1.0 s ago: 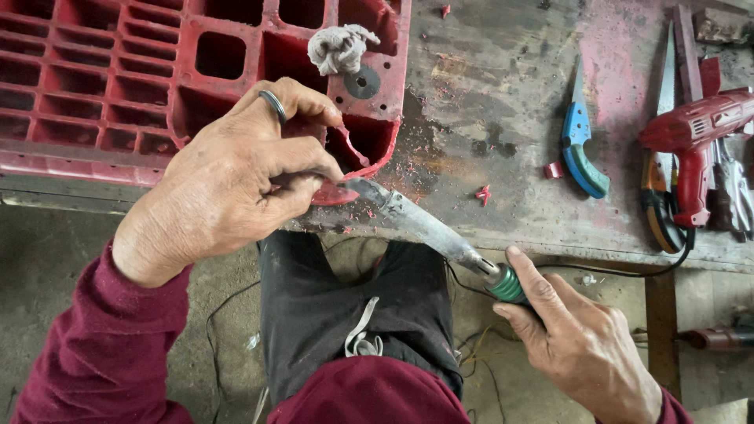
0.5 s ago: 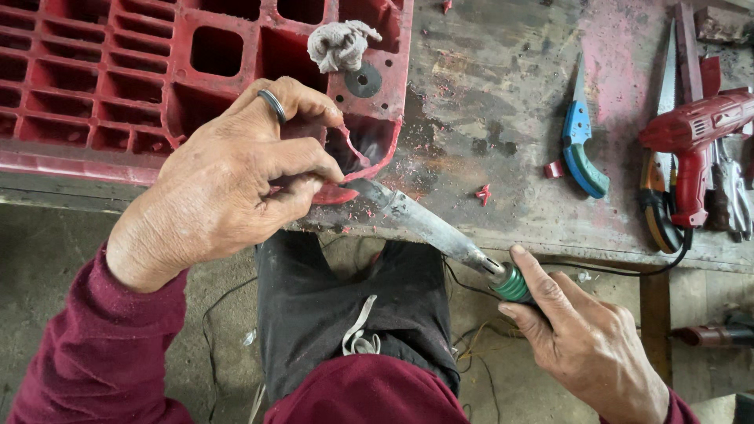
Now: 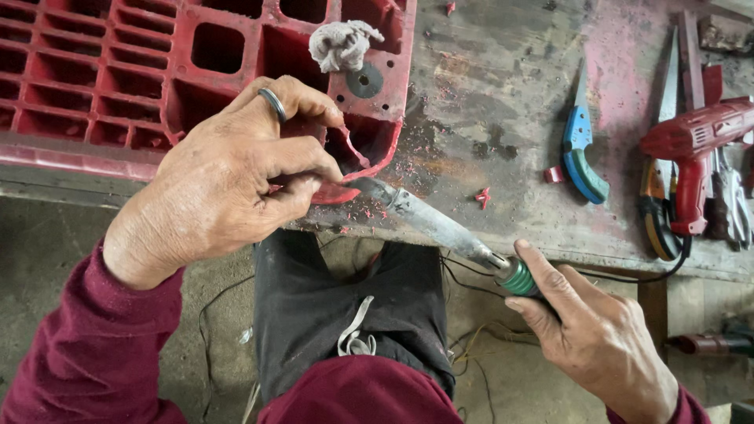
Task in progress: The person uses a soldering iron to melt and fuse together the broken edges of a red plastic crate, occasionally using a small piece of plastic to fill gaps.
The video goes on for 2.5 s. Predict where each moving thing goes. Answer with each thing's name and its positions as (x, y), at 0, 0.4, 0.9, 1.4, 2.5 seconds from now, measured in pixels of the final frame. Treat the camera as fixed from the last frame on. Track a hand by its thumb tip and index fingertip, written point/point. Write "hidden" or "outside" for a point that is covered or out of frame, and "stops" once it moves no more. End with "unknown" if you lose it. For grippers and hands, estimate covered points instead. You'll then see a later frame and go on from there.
soldering iron with green handle: (464, 244) (463, 240) (462, 238) (449, 245) (410, 261)
left hand: (313, 188)/(331, 182) (309, 187)/(328, 183) (310, 187)/(329, 183) (297, 181)/(312, 174) (427, 322)/(438, 302)
right hand: (510, 304)/(523, 239) (511, 301)/(522, 235) (510, 299)/(522, 233) (491, 304)/(503, 258) (432, 323)/(447, 279)

